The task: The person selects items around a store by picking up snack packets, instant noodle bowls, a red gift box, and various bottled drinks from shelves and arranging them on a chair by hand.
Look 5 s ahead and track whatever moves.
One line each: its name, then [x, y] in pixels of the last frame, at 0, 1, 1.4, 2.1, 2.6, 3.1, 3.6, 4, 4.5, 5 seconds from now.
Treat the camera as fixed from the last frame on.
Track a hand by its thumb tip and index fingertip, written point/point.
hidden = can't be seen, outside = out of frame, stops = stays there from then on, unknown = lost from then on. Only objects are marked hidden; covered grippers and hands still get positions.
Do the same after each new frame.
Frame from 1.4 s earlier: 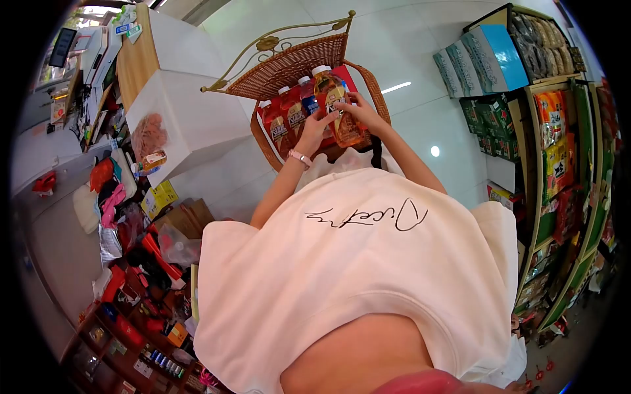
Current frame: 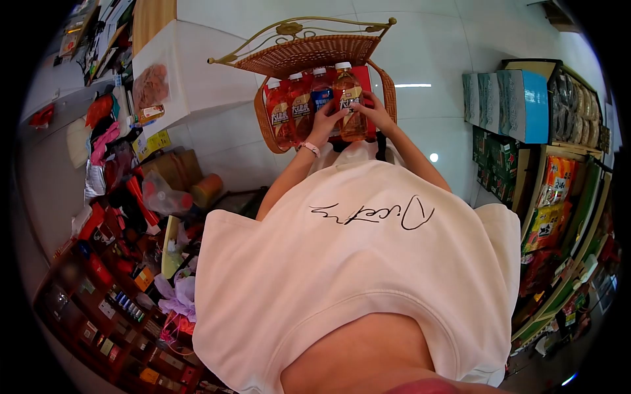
amber iced tea bottle with white cap: hidden hidden hidden hidden [243, 296] [243, 296] [243, 296] [242, 302] [245, 297] [280, 309]
left hand: [346, 110]/[343, 100] [332, 115]/[329, 109] [311, 202]/[316, 200] [365, 248]/[366, 244] [371, 258]/[372, 254] [335, 277]/[338, 272] [270, 305]/[267, 304] [238, 315]/[234, 313] [244, 310]/[240, 310] [276, 321]/[273, 321]
right hand: [354, 105]/[361, 92] [353, 105]/[364, 89] [360, 100]/[364, 93] [371, 125]/[368, 127] [330, 197]/[334, 191] [292, 252]/[293, 246] [293, 229]/[296, 222] [280, 287]/[281, 282] [289, 307]/[289, 301] [299, 318]/[294, 306]

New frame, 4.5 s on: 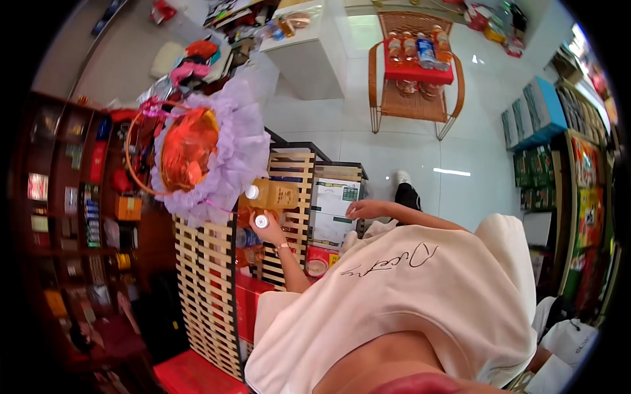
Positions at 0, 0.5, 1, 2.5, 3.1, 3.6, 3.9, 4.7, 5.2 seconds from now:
amber iced tea bottle with white cap: [264, 222] [327, 226] [413, 126] [423, 48] stops
left hand: [264, 213]/[255, 215] [332, 206]/[326, 205] [426, 82]/[425, 78] [425, 31]/[422, 35] [426, 32]/[424, 37] [415, 37]/[413, 43] [411, 74]/[411, 80] [471, 185]/[470, 188] [487, 208]/[485, 210]
right hand: [349, 217]/[348, 216] [378, 202]/[373, 185] [428, 132]/[423, 109] [447, 33]/[442, 41] [446, 34]/[443, 41] [453, 36]/[447, 46] [454, 49]/[449, 61] [454, 99]/[457, 100] [441, 146]/[440, 145]

